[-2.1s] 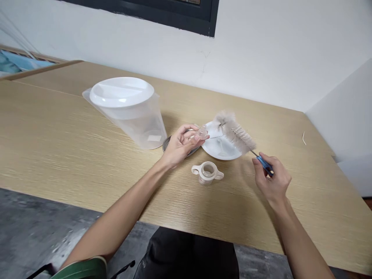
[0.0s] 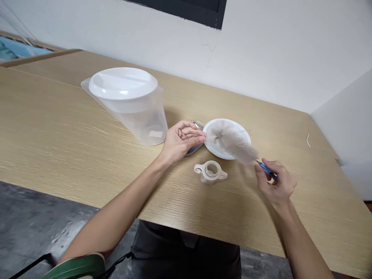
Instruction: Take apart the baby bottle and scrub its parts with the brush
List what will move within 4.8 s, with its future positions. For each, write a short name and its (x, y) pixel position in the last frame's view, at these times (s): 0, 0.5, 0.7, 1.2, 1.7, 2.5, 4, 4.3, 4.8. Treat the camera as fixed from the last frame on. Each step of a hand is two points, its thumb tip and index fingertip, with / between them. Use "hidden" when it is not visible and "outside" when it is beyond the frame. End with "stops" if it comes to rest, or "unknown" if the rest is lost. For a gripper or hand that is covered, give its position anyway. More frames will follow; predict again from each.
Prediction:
bottle brush with blue handle: (244, 153) (239, 150) (246, 141) (240, 146) (242, 144) (251, 139) (246, 144) stops
left hand: (207, 140)/(195, 131) (206, 138)/(196, 131) (206, 138)/(197, 131) (208, 140)/(198, 134) (208, 141)/(198, 133) (210, 145)/(202, 133) (210, 145)/(201, 127) (211, 147)/(202, 127) (210, 148)/(203, 127)

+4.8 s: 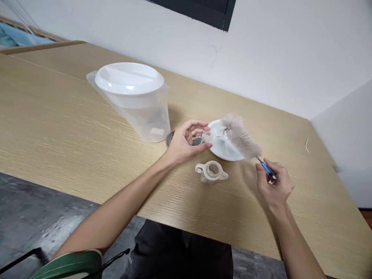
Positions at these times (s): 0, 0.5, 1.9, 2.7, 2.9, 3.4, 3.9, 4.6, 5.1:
bottle brush with blue handle: (249, 146) (249, 146) (249, 145) (251, 144) (249, 144) (242, 148) (242, 150) (249, 144) (259, 144)
small clear silicone spout: (208, 137) (208, 134) (209, 132) (206, 129) (208, 131) (211, 134) (211, 134) (206, 130) hidden
left hand: (213, 148)/(206, 127) (211, 143)/(204, 124) (210, 138)/(206, 125) (211, 137)/(208, 124) (211, 136)/(211, 125) (211, 139)/(210, 130) (212, 139)/(210, 131) (208, 134)/(206, 127) (188, 138)/(184, 133)
right hand: (256, 166)/(263, 163) (257, 166)/(264, 163) (257, 166)/(264, 162) (258, 165)/(265, 162) (258, 165)/(264, 160) (250, 166)/(253, 163) (260, 166)/(258, 168) (262, 163)/(264, 164) (266, 162)/(270, 161)

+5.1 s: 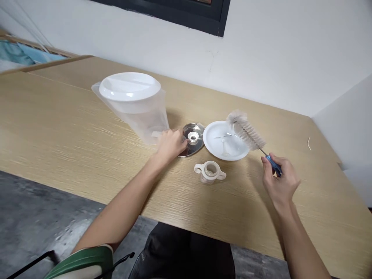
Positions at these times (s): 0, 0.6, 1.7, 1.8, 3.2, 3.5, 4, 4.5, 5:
bottle brush with blue handle: (255, 143) (283, 140) (280, 163) (282, 163) (259, 156) stops
clear round bottle nipple: (227, 146) (227, 146) (226, 147) (227, 148) (187, 122) (186, 121) (196, 129) (197, 133) (197, 132)
thin wire straw brush: (227, 136) (227, 136) (227, 136) (227, 136) (233, 135) (245, 123) (239, 109) (224, 120) (201, 131)
left hand: (187, 140)/(183, 135) (194, 133)/(189, 144) (223, 152)/(226, 154) (226, 149)/(227, 151) (197, 127)/(192, 122) (193, 125)/(190, 121) (197, 134)/(194, 131) (199, 136)/(197, 135) (200, 136)/(198, 135)
right hand: (264, 160)/(267, 159) (275, 153)/(276, 154) (264, 156)/(265, 158) (266, 156)/(267, 157) (253, 132)/(249, 133) (263, 115)/(260, 118) (292, 72)/(298, 82) (251, 95)/(255, 99) (203, 123)/(204, 129)

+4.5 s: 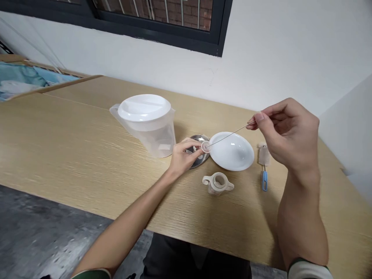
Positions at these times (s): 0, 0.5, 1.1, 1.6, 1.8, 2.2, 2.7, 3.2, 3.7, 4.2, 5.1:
thin wire straw brush: (230, 134) (208, 143) (245, 127) (229, 133) (224, 135) (203, 143) (231, 128) (225, 135) (205, 140) (218, 136) (210, 142)
right hand: (256, 116)/(260, 119) (213, 138)/(213, 144) (299, 95)/(303, 107) (265, 109)/(267, 120) (253, 116)/(256, 125) (207, 138)/(211, 143) (270, 106)/(277, 113) (259, 113)/(263, 118) (213, 135)/(212, 139) (243, 121)/(243, 126) (226, 130)/(230, 137)

